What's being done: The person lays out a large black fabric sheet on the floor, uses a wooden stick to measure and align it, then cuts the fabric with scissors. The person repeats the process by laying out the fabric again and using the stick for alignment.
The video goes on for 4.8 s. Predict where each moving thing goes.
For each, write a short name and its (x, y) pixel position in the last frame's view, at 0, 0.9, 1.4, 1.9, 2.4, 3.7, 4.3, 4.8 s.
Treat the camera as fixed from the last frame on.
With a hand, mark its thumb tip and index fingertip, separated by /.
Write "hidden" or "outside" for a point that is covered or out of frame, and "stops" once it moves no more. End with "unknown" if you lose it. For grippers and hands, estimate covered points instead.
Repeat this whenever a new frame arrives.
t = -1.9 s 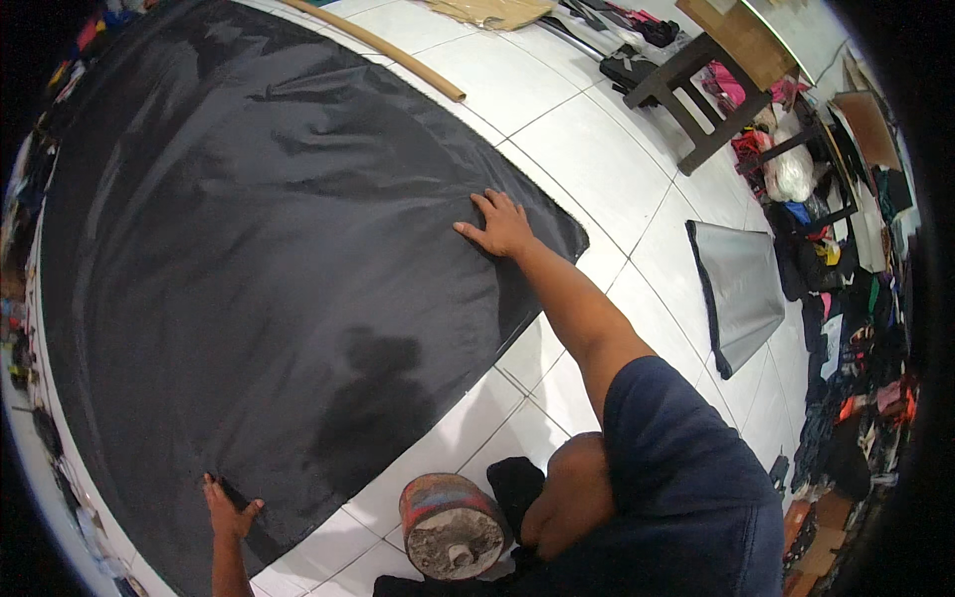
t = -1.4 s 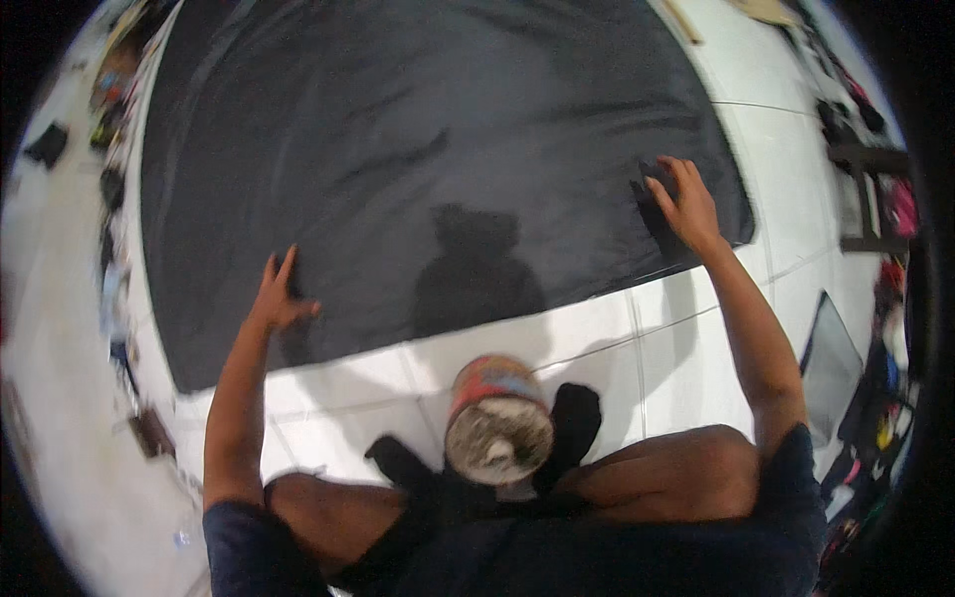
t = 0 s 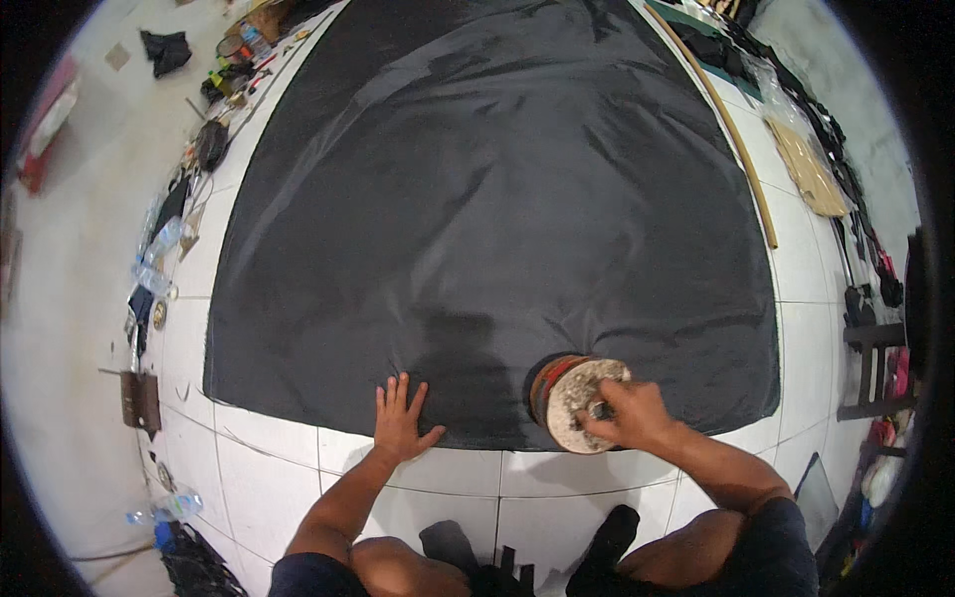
left hand: (441, 429)/(420, 384) outside/(488, 570) unknown

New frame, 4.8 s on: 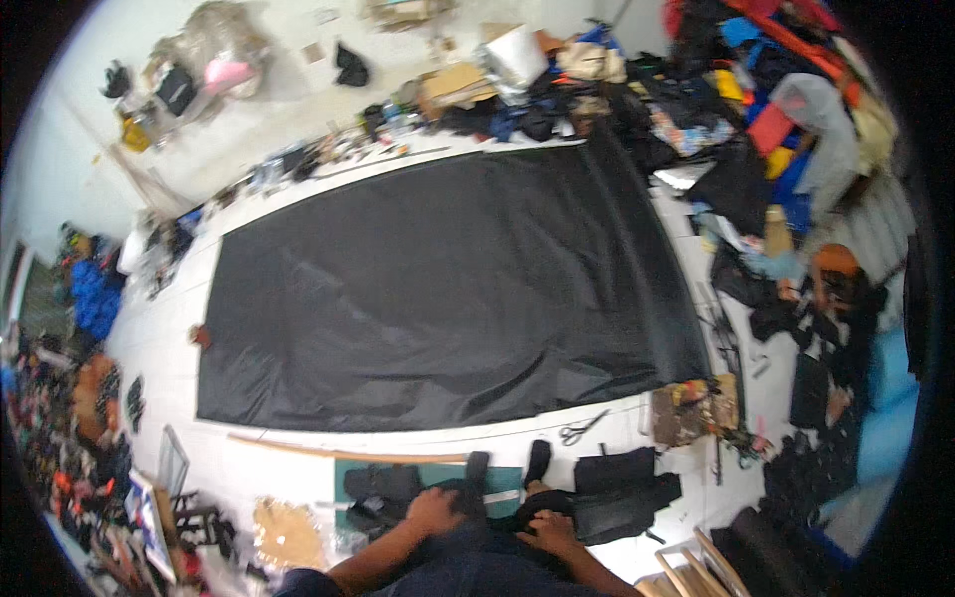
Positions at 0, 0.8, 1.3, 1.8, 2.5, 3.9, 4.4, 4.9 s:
large black fabric sheet: (440, 284) (440, 284) (419, 344) (415, 339) (442, 347) (374, 347) stops
long wooden stick: (336, 454) (336, 454) (336, 454) (336, 454) (336, 454) (351, 459) (348, 424) (373, 404)
left hand: (462, 510)/(454, 493) (430, 427)/(431, 428) (395, 424)/(386, 428) (384, 422)/(388, 427) (378, 427)/(366, 431) (372, 451)/(361, 461) (370, 422)/(362, 432) (384, 427)/(374, 429)
right hand: (520, 530)/(533, 522) (560, 403)/(569, 414) (580, 390)/(581, 393) (598, 391)/(599, 391) (598, 400)/(599, 407) (466, 404)/(463, 394) (421, 441)/(411, 426) (449, 417)/(441, 403)

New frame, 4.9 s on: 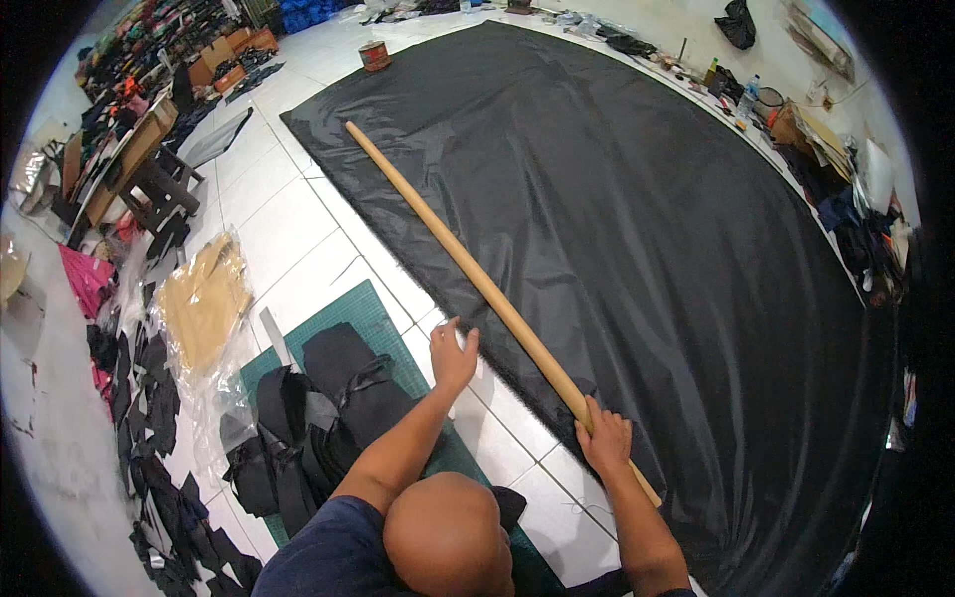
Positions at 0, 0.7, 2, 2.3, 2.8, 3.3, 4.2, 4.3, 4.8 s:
large black fabric sheet: (604, 216) (617, 250) stops
long wooden stick: (489, 291) (497, 324) (541, 322) (582, 290) (510, 296) (508, 282) (746, 345) (766, 370) (768, 427)
right hand: (578, 427)/(592, 397) (590, 452)/(604, 422) (613, 455)/(629, 429) (636, 443)/(654, 419) (575, 413)/(586, 383) (558, 399)/(573, 369) (707, 458)/(728, 451) (720, 474)/(739, 469) (743, 454)/(759, 451)

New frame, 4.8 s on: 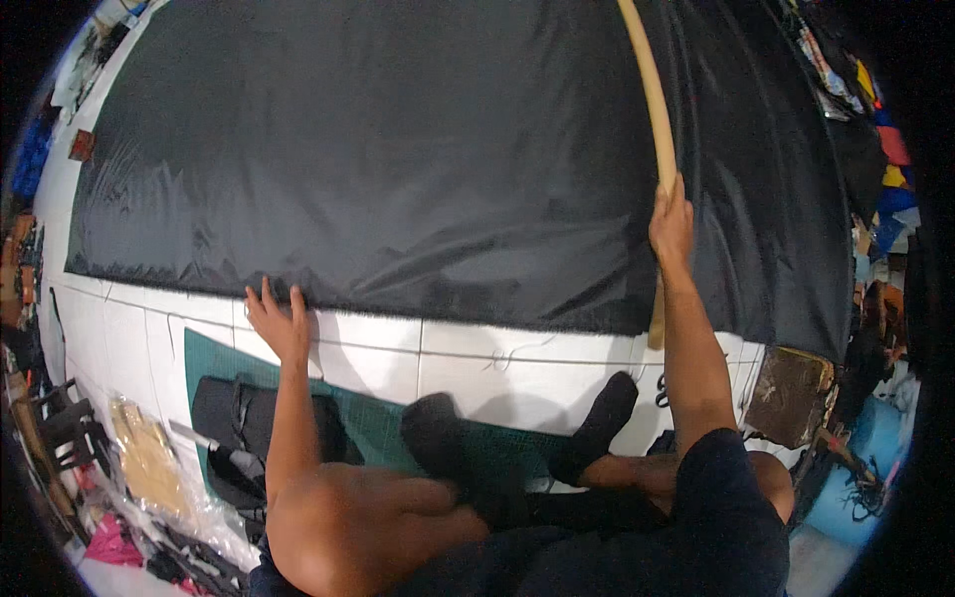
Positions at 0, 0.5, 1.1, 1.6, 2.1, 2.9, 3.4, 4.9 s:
long wooden stick: (662, 142) (346, 203) (375, 270) (468, 79) (662, 88) (182, 228) (145, 205) outside
left hand: (290, 293)/(259, 283) (258, 309)/(239, 307) (238, 291)/(224, 292) (333, 243)/(293, 226) (327, 242)/(290, 227) (264, 227)/(236, 222) (266, 214)/(237, 220) (266, 87)/(239, 95)
right hand: (653, 186)/(671, 172) (465, 239)/(458, 205) (488, 309)/(475, 274) (546, 198)/(555, 172) (671, 185)/(680, 171) (246, 233)/(231, 213) (197, 216)/(190, 196) outside

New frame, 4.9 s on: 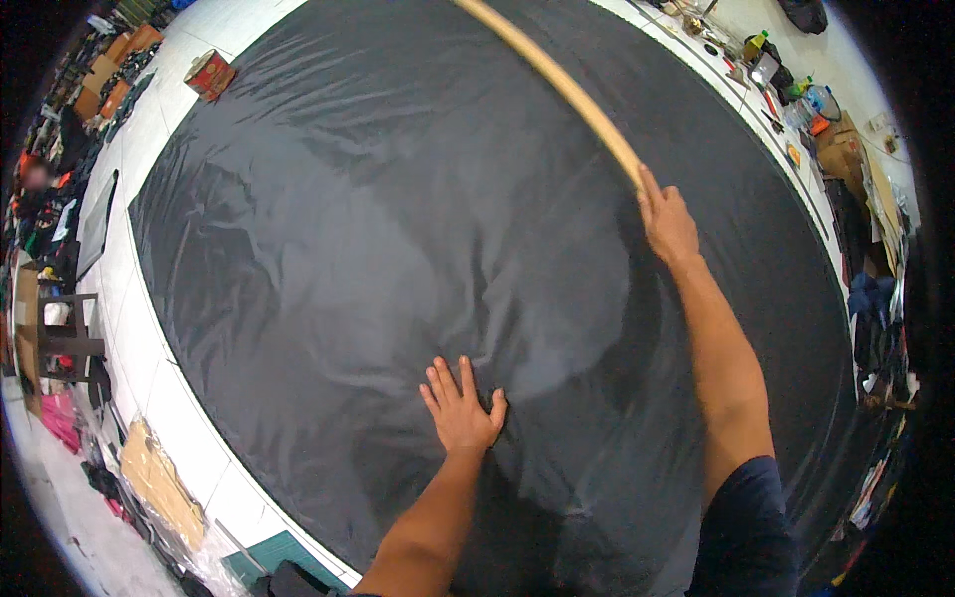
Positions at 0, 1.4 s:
long wooden stick: (582, 101) (745, 411)
left hand: (498, 392)/(461, 358) (473, 408)/(449, 370)
right hand: (642, 198)/(644, 169) (685, 532)/(705, 519)

